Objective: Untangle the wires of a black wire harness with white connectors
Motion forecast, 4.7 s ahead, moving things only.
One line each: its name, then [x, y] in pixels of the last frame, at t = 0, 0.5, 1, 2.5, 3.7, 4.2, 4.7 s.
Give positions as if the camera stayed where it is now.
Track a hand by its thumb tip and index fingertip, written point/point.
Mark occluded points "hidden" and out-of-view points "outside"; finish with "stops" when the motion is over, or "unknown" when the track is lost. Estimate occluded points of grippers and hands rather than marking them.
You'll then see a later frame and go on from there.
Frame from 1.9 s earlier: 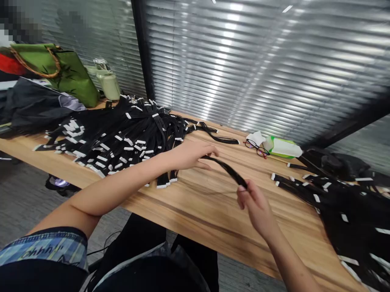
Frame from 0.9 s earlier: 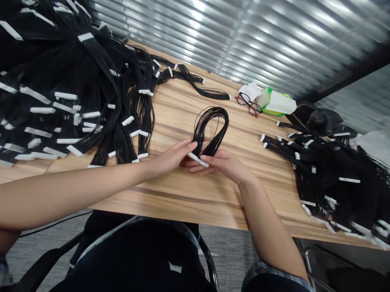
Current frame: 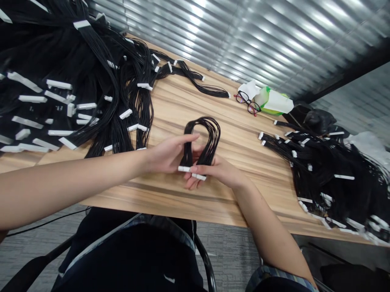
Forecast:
black wire harness with white connectors: [202, 144] [175, 124] [176, 123] [206, 124] [214, 117] [209, 121] [222, 111]
left hand: [204, 138]/[220, 160] [190, 122]/[193, 124] [194, 131]/[195, 127] [195, 152]/[192, 153] [193, 143]/[198, 146] [200, 145]/[188, 145] [191, 146]/[178, 157]
right hand: [188, 168]/[185, 177] [197, 143]/[189, 162] [186, 149]/[190, 169] [210, 150]/[203, 169] [216, 150]/[210, 166] [212, 148]/[207, 165] [227, 141]/[216, 157]

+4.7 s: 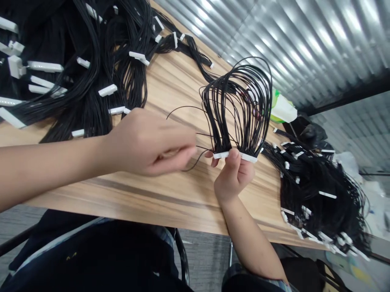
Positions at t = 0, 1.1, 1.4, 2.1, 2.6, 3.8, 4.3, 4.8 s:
black wire harness with white connectors: [236, 112] [221, 120] [217, 121] [238, 116] [228, 120] [225, 122] [221, 122] [215, 122]
left hand: [191, 153]/[171, 160] [196, 152]/[198, 156] [203, 150]/[193, 153] [191, 137]/[181, 141] [198, 151]/[196, 148] [213, 155]/[196, 151] [207, 151]/[195, 154] [198, 154]/[186, 153]
right hand: [233, 150]/[215, 165] [217, 161]/[206, 174] [214, 160]/[203, 175] [236, 154]/[218, 168] [222, 163]/[210, 171] [221, 164]/[208, 175] [212, 165]/[202, 170] [209, 163]/[202, 171]

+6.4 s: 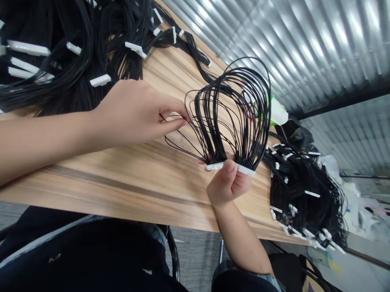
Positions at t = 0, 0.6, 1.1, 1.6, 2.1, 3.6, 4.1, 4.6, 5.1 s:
black wire harness with white connectors: [231, 116] [239, 116] [221, 117] [216, 118] [211, 122] [227, 116] [224, 117] [206, 119] [186, 114]
left hand: [180, 117]/[183, 118] [192, 115]/[198, 118] [201, 139]/[198, 145] [200, 143]/[186, 152] [192, 153]/[188, 155] [188, 124]/[185, 126] [190, 125]/[191, 126] [192, 118]/[194, 118] [193, 120]/[181, 122]
right hand: [224, 164]/[209, 169] [234, 157]/[216, 166] [217, 158]/[202, 171] [211, 158]/[200, 169] [201, 156]/[195, 165] [226, 152]/[210, 165] [215, 157]/[204, 169] [200, 165]/[194, 179] [193, 163]/[186, 180]

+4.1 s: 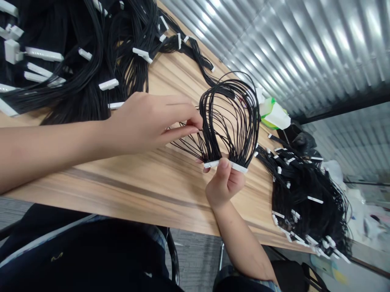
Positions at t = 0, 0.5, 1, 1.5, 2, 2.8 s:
black wire harness with white connectors: [227, 122] [209, 123] [191, 118] [199, 117] [219, 123] [210, 127]
left hand: [194, 128]/[195, 130] [196, 122]/[198, 121] [198, 124]/[186, 126] [198, 127]/[188, 127] [196, 139]/[192, 137] [193, 155]/[186, 155]
right hand: [218, 160]/[206, 171] [203, 168]/[197, 182] [196, 166]/[189, 183] [198, 167]/[193, 182] [219, 157]/[205, 173] [202, 159]/[196, 170]

